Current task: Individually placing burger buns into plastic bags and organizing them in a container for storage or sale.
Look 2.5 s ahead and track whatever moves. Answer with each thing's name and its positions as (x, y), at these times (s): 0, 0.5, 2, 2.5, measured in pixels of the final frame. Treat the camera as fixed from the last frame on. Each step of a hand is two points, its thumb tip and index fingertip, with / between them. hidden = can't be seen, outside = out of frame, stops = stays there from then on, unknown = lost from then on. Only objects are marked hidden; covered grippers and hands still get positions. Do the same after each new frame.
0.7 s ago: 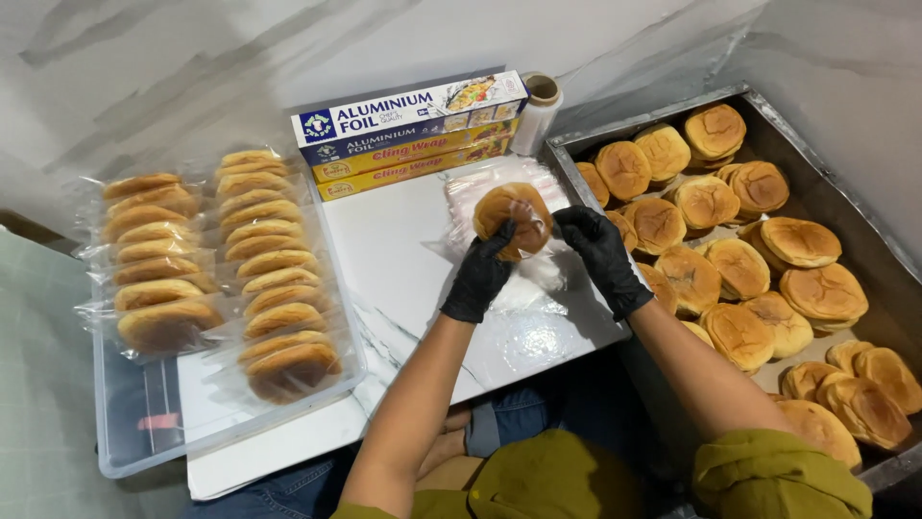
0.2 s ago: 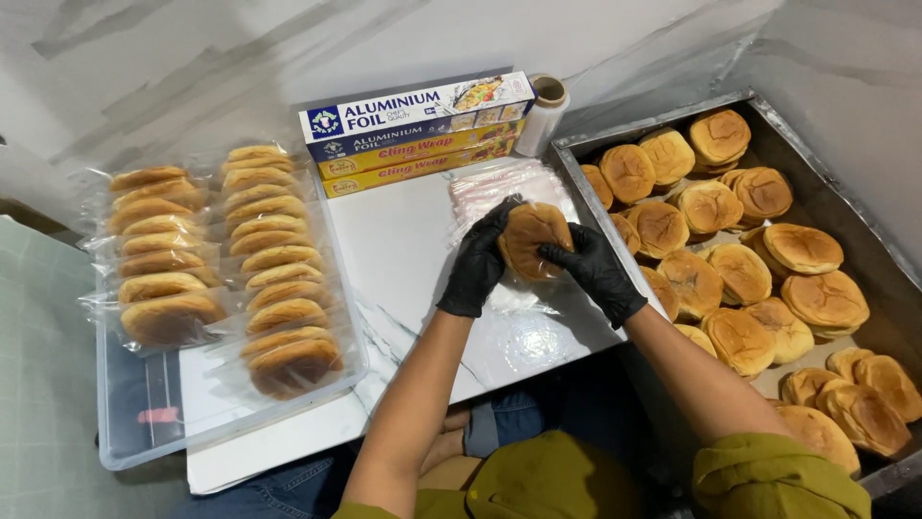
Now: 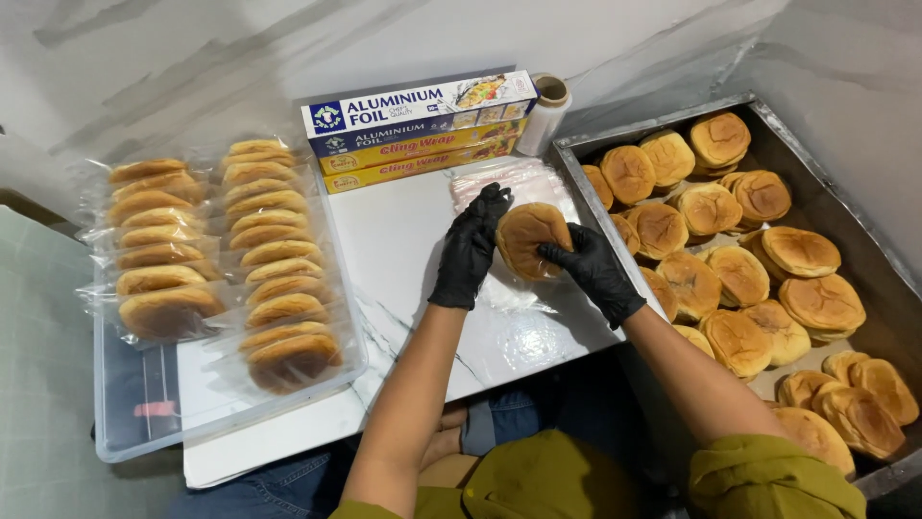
burger bun in clear plastic bag: (533, 241) hidden (141, 337) (197, 313)
left hand: (488, 204)/(492, 182) (546, 241)/(577, 222) (81, 383)/(103, 355) (198, 335)/(181, 298)
right hand: (526, 249)/(535, 236) (567, 229)/(571, 215) (574, 231)/(567, 233) (570, 230)/(567, 230)

